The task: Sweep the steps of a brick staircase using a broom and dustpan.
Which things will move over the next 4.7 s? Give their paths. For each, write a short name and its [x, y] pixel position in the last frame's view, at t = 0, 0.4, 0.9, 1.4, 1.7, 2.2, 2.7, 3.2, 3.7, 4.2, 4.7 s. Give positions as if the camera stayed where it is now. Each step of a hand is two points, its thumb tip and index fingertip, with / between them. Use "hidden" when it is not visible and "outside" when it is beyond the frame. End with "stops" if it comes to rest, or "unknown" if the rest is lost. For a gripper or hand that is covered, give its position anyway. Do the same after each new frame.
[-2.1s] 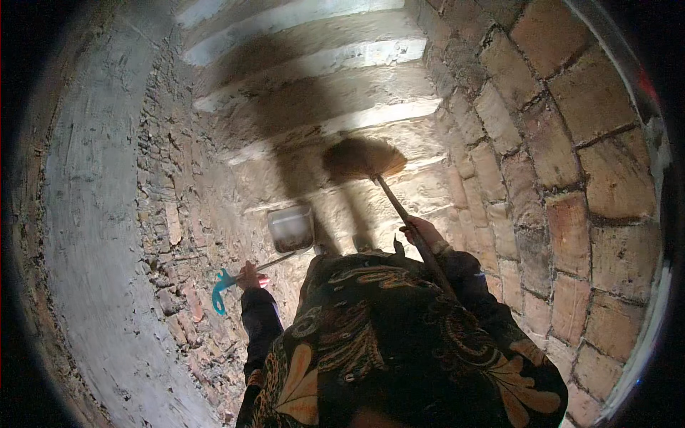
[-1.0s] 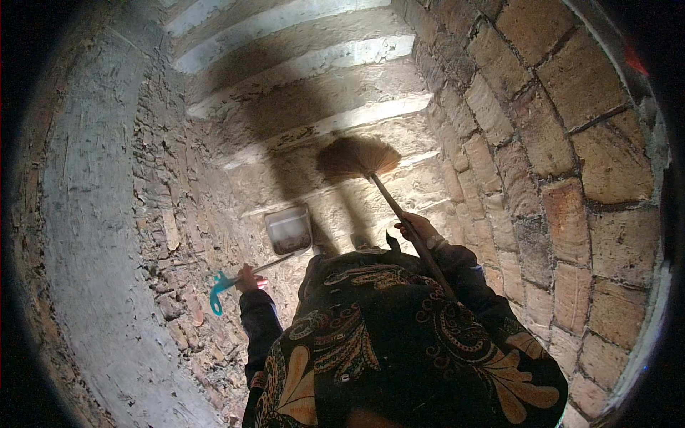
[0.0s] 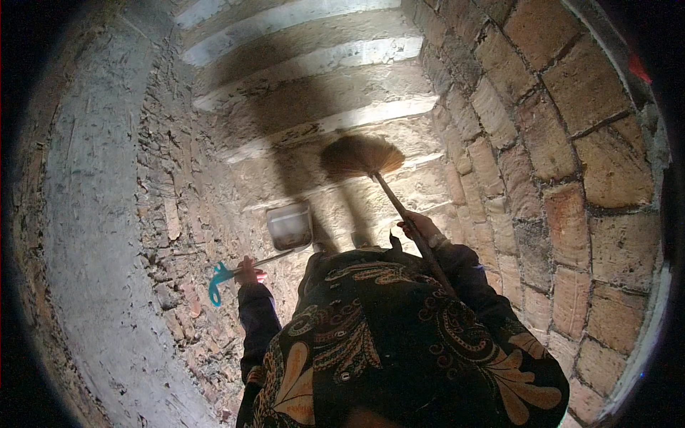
straw broom with long handle: [366, 159] [364, 161] [364, 160] [365, 160] [365, 160] [367, 159] [367, 160] [362, 160] [355, 162] [346, 160] [343, 162]
metal dustpan with long teal-grip handle: [289, 228] [289, 229] [288, 227] [290, 227] [290, 226] [290, 226] [290, 227] [287, 228] [280, 230] [270, 229] [265, 229]

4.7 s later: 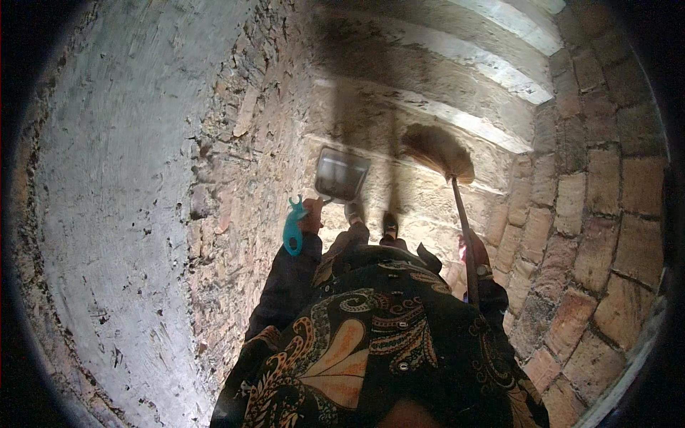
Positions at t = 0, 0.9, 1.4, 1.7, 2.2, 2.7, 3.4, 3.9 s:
straw broom with long handle: [444, 157] [444, 158] [444, 156] [443, 155] [438, 153] [439, 152] [453, 129] [488, 129]
metal dustpan with long teal-grip handle: [340, 175] [341, 175] [341, 170] [339, 166] [331, 160] [328, 156] [351, 146] [349, 149]
left hand: [318, 200]/[317, 205] [318, 207]/[311, 203] [314, 211]/[308, 205] [317, 209]/[309, 204] [317, 216]/[308, 209] [313, 209]/[306, 209] [313, 206]/[311, 211] [309, 201]/[308, 206]
right hand: [471, 229]/[459, 236] [470, 230]/[460, 235] [470, 229]/[458, 235] [466, 227]/[454, 236] [462, 225]/[450, 234] [462, 230]/[454, 230] [492, 197]/[486, 202] [539, 204]/[534, 208]

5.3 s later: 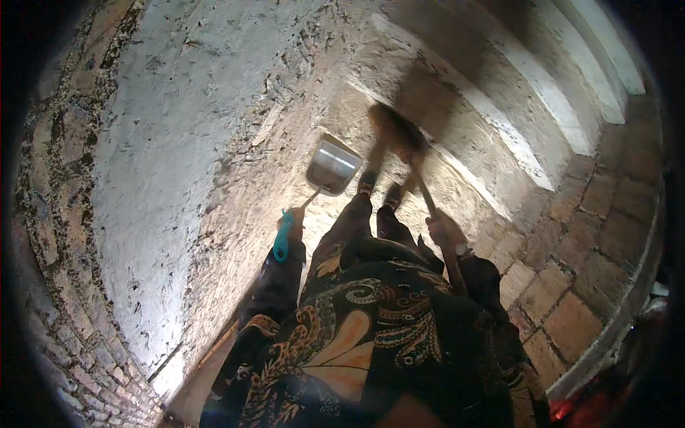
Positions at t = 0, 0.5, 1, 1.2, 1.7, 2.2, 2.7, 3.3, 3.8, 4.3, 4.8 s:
straw broom with long handle: [401, 137] [352, 133] [338, 136] [331, 163] [364, 126] [360, 158] [491, 158] [530, 216] [487, 155] [525, 180] [519, 183]
metal dustpan with long teal-grip handle: [333, 166] [327, 161] [325, 168] [325, 179] [327, 161] [326, 175] [355, 186] [401, 159] [405, 156] [398, 144] [394, 141]
left hand: [305, 213]/[303, 211] [299, 205]/[299, 207] [294, 203]/[294, 203] [295, 203]/[294, 204] [292, 206]/[292, 207] [280, 219]/[281, 220] [266, 213]/[268, 219] [310, 166]/[306, 172] [327, 151]/[323, 157] [340, 146]/[334, 152] [346, 139]/[337, 144]
right hand: [436, 211]/[428, 218] [421, 212]/[412, 219] [392, 199]/[388, 205] [400, 222]/[394, 228] [408, 191]/[403, 200] [430, 243]/[421, 246] [489, 280]/[482, 268] [502, 286]/[493, 283] [468, 248]/[463, 240] [498, 287]/[491, 287] [500, 256]/[494, 259]

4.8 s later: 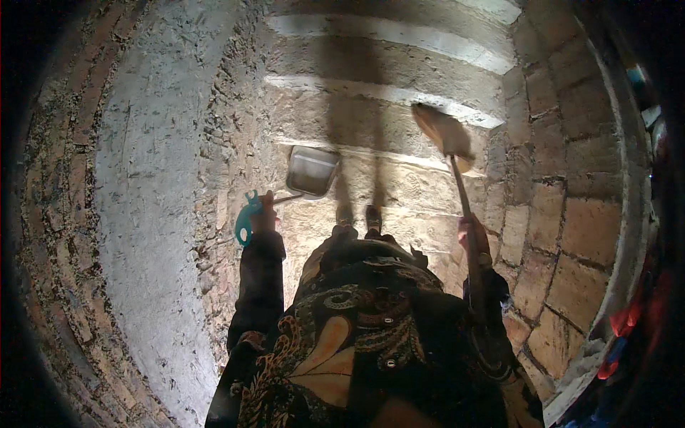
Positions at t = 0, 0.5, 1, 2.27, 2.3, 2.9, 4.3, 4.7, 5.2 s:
straw broom with long handle: [446, 137] [372, 132] [311, 145] [338, 123] [343, 120] [334, 154] [406, 147] [375, 146] [291, 126]
metal dustpan with long teal-grip handle: [311, 172] [305, 174] [299, 176] [295, 176] [295, 176] [300, 179] [307, 179] [303, 178] [297, 175]
right hand: [472, 212]/[467, 218] [420, 202]/[414, 207] [408, 234]/[403, 229] [420, 225]/[415, 213] [422, 217]/[418, 209] [405, 235]/[402, 230] [459, 223]/[453, 234] [439, 223]/[435, 224] [384, 183]/[380, 184]

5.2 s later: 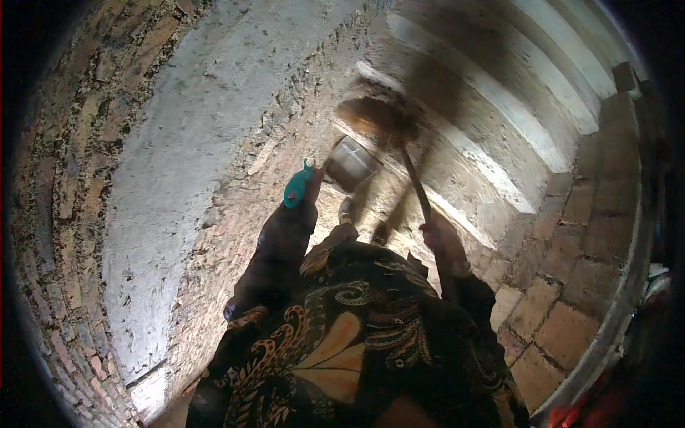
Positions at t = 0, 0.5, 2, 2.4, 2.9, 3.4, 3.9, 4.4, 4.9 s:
straw broom with long handle: [380, 122] [374, 120] [386, 122] [395, 143] [371, 162] [465, 187] [461, 203] [461, 202] [459, 195]
metal dustpan with long teal-grip handle: [350, 165] [342, 159] [344, 157] [346, 160] [344, 177] [353, 170] [367, 173] [372, 167] [374, 128]
left hand: [320, 173]/[319, 175] [314, 176]/[311, 181] [308, 164]/[303, 169] [310, 169]/[306, 175] [311, 167]/[306, 172] [302, 188]/[302, 194] [267, 213]/[274, 216] [264, 195]/[269, 200] [296, 113]/[292, 123]
right hand: [434, 216]/[427, 214] [418, 198]/[411, 203] [441, 238]/[436, 231] [426, 232]/[423, 227] [418, 273]/[418, 260] [471, 282]/[463, 285] [471, 289]/[461, 292] [467, 288]/[459, 290] [460, 283]/[449, 288]

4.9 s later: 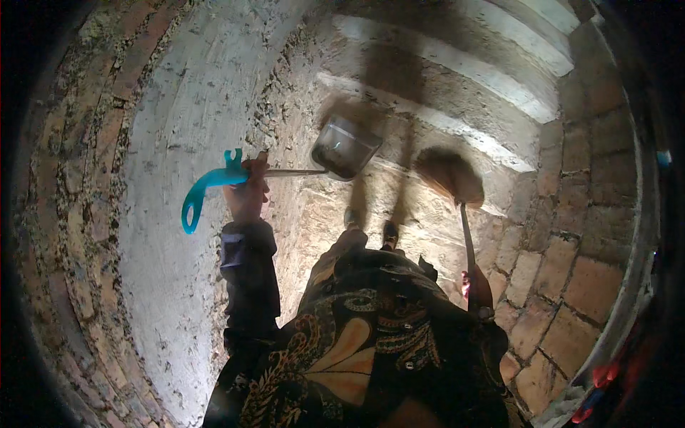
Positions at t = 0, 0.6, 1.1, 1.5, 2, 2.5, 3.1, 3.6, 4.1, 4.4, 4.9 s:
straw broom with long handle: [453, 180] [448, 175] [454, 169] [470, 160] [553, 132] [511, 97] [500, 46] [569, 105] [520, 57] [548, 113] [473, 71]
metal dustpan with long teal-grip handle: [345, 149] [340, 118] [355, 107] [380, 93] [379, 101] [379, 91] [378, 89] [381, 101] [380, 103] [375, 96] [373, 78]
left hand: [264, 159]/[264, 168] [269, 109]/[266, 122] [276, 85]/[274, 101] [281, 76]/[280, 91] [282, 81]/[282, 95] [294, 75]/[292, 92] [298, 80]/[294, 96] [292, 82]/[290, 100] [297, 87]/[291, 105] [306, 93]/[303, 111] [305, 83]/[304, 98]
right hand: [477, 266]/[467, 274] [449, 271]/[446, 265] [450, 263]/[448, 262] [474, 240]/[472, 239] [564, 250]/[554, 254] [516, 173]/[508, 173] [528, 183]/[520, 176] [568, 202]/[566, 200] [545, 201]/[542, 201] [560, 203]/[557, 201] [498, 149]/[494, 153]

